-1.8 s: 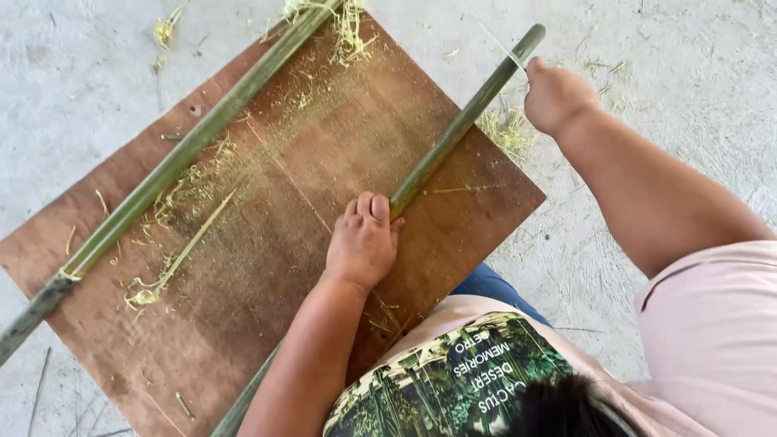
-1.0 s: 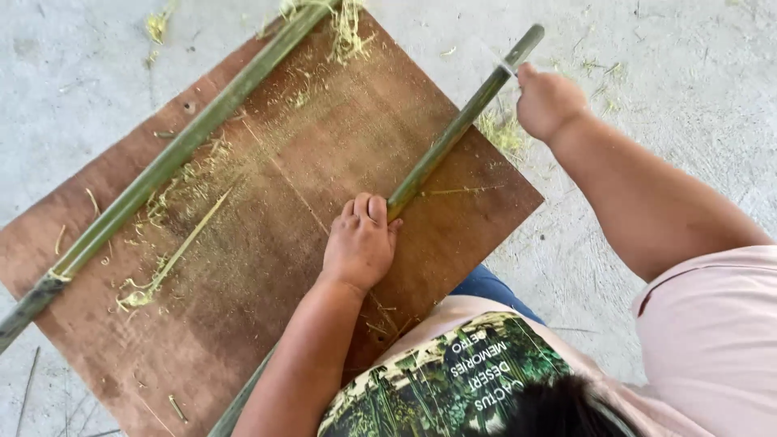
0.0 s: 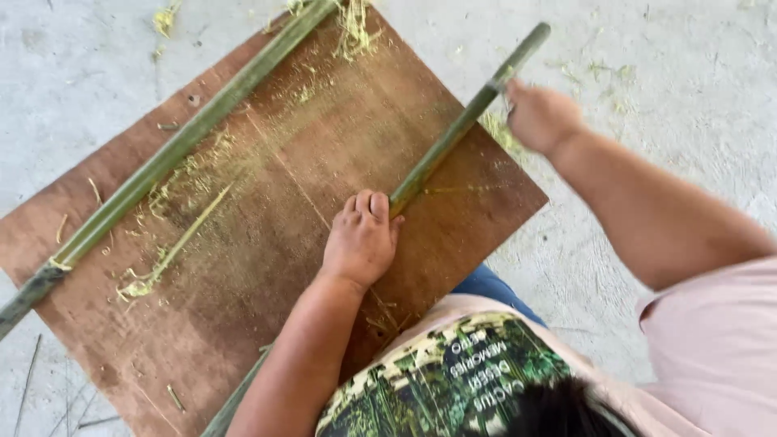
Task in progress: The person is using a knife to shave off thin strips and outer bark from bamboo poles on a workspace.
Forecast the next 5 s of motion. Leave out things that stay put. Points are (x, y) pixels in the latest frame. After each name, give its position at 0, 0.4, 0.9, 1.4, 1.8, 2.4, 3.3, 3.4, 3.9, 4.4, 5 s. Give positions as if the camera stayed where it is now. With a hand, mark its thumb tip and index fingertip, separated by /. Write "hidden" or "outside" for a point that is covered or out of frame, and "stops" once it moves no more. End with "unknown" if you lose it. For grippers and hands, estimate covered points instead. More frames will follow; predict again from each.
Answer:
thin-bladed knife: (495, 85) (507, 54) (499, 66) (502, 61) (495, 62) (499, 73) (484, 96) (505, 67) (508, 71) (495, 80) (510, 66)
right hand: (520, 97)/(508, 81) (529, 93)/(525, 79) (523, 100)/(515, 76) (523, 93)/(513, 71) (516, 96)/(509, 75) (523, 99)/(520, 86) (520, 110)/(509, 92) (527, 103)/(520, 86) (533, 98)/(521, 77) (532, 102)/(526, 82) (535, 88)/(530, 73)

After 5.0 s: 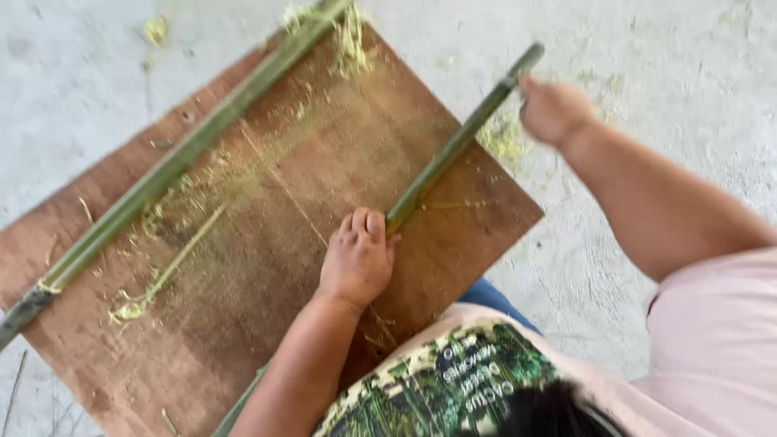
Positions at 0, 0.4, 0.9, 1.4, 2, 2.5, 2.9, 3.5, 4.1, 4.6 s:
thin-bladed knife: (509, 81) (518, 66) (514, 63) (510, 79) (521, 70) (519, 78) (530, 70) (525, 63) (510, 72) (523, 65)
right hand: (534, 103)/(529, 88) (536, 105)/(530, 90) (536, 96)/(532, 85) (537, 103)/(531, 90) (536, 100)/(535, 88) (541, 101)/(540, 92) (544, 102)/(544, 93) (544, 94)/(547, 82) (539, 100)/(537, 86) (541, 98)/(543, 84)

